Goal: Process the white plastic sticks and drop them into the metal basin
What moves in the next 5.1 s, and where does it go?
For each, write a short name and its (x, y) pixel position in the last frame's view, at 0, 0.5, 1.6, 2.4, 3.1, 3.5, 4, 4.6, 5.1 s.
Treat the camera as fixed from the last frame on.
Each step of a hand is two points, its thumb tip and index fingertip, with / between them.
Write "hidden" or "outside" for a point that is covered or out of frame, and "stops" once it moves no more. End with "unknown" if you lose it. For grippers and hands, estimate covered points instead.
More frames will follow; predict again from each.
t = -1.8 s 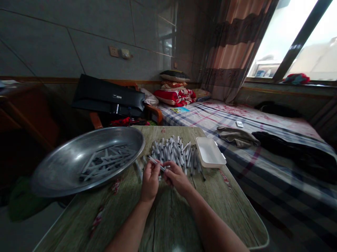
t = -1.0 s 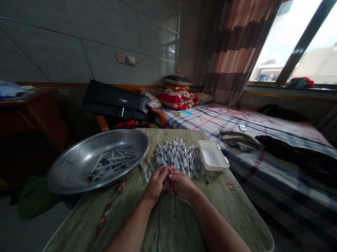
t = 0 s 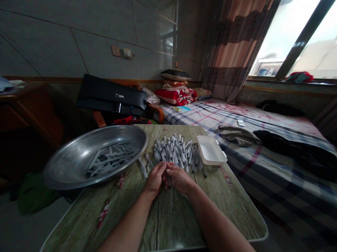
white plastic stick: (168, 178) (169, 177) hidden hidden hidden hidden (153, 168) (156, 175) (164, 173)
left hand: (166, 162)/(173, 162) (167, 162)/(173, 164) (166, 163)/(168, 165) (160, 160)/(163, 168) unknown
right hand: (165, 171)/(165, 171) (166, 171)/(164, 171) (165, 168)/(168, 172) (160, 174)/(165, 176) (162, 172)/(165, 174) (160, 171)/(165, 177) (170, 166)/(170, 169) (170, 165)/(172, 167) (173, 162)/(176, 164)

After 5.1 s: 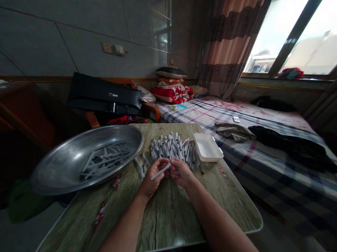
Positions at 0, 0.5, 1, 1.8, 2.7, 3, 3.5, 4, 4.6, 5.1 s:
white plastic stick: (161, 172) (154, 159) (153, 159) (151, 159) (149, 159) (142, 158) (160, 174) (163, 179) (158, 182) (110, 148)
thin dark rod: hidden hidden (170, 172) (168, 172) (167, 172) (169, 181) hidden hidden hidden hidden
left hand: (168, 171)/(168, 161) (161, 161)/(161, 160) (160, 161)/(160, 161) (158, 160)/(158, 161) (154, 159)/(155, 162) (146, 158)/(145, 156) (166, 164)/(166, 162) (164, 166)/(167, 164) (161, 165)/(162, 165) (111, 139)/(111, 140)
right hand: (170, 160)/(173, 163) (168, 159)/(168, 168) (166, 162)/(167, 169) (165, 163)/(165, 173) (165, 167)/(165, 171) (171, 183)/(174, 182) (163, 175)/(164, 175) (172, 161)/(170, 160) (177, 157)/(173, 157) (176, 158)/(173, 158)

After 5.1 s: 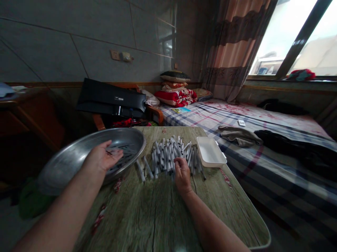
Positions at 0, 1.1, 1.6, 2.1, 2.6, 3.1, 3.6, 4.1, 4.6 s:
white plastic stick: (141, 171) (145, 177) (161, 164) (156, 159) (153, 160) stops
left hand: (113, 142)/(114, 142) (147, 181)/(153, 182) (158, 158)/(156, 157) (164, 161)/(166, 162) (163, 161)/(163, 161) stops
right hand: (177, 162)/(174, 162) (175, 163)/(172, 162) (175, 160)/(167, 169) (172, 161)/(167, 168) (171, 161)/(170, 172) (173, 160)/(172, 172) (171, 161)/(170, 169) (171, 161)/(170, 171) (168, 163)/(169, 173)

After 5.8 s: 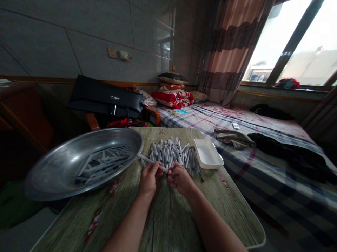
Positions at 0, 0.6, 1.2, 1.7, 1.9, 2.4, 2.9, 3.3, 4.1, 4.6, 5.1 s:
white plastic stick: (153, 163) (152, 162) (152, 164) (151, 165) (164, 172) (167, 181) (173, 178) (174, 178) (174, 173) (173, 172) (166, 183)
thin dark rod: hidden (171, 184) (171, 181) (180, 172) hidden hidden hidden hidden hidden hidden hidden
left hand: (159, 162)/(159, 164) (158, 162)/(158, 163) (156, 162)/(153, 160) (156, 163)/(153, 159) (166, 171)/(167, 166) (173, 173)/(173, 176) (174, 172)/(177, 170) (172, 174)/(175, 172) (177, 172)/(179, 169) (176, 173)/(176, 172) (167, 169)/(171, 164)
right hand: (171, 172)/(171, 167) (167, 182)/(168, 186) (178, 192)/(172, 194) (179, 176)/(178, 180) (176, 163)/(174, 164) (174, 161)/(173, 168) (174, 162)/(173, 170) (174, 162)/(175, 170) (174, 162)/(176, 169) (182, 157)/(180, 164) (178, 162)/(173, 163)

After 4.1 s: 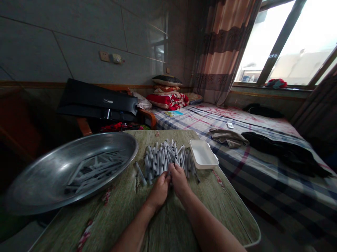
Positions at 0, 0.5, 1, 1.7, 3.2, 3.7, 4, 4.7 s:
white plastic stick: (170, 176) (168, 175) (161, 187) (159, 182) hidden hidden hidden hidden
white plastic stick: (141, 174) (141, 174) (141, 174) (141, 174) (141, 174) (140, 174) (142, 184) (168, 189)
left hand: (172, 174)/(175, 172) (171, 176)/(171, 175) (162, 172)/(166, 167) (162, 173)/(165, 170) unknown
right hand: (169, 165)/(171, 172) (176, 159)/(176, 167) (173, 164)/(168, 166) (162, 178)/(155, 167) (177, 162)/(174, 161) (176, 163)/(173, 161) (175, 163)/(172, 161) (173, 164)/(171, 173)

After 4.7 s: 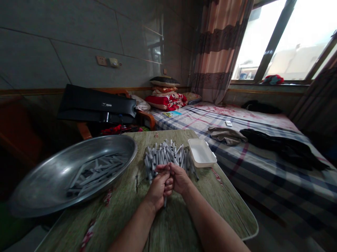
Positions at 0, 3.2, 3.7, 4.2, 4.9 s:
white plastic stick: (166, 188) (169, 177) (169, 176) (170, 174) (150, 172)
right hand: (171, 163)/(169, 172) (168, 162)/(166, 170) (168, 162)/(165, 171) (175, 159)/(172, 166) (164, 165)/(162, 176)

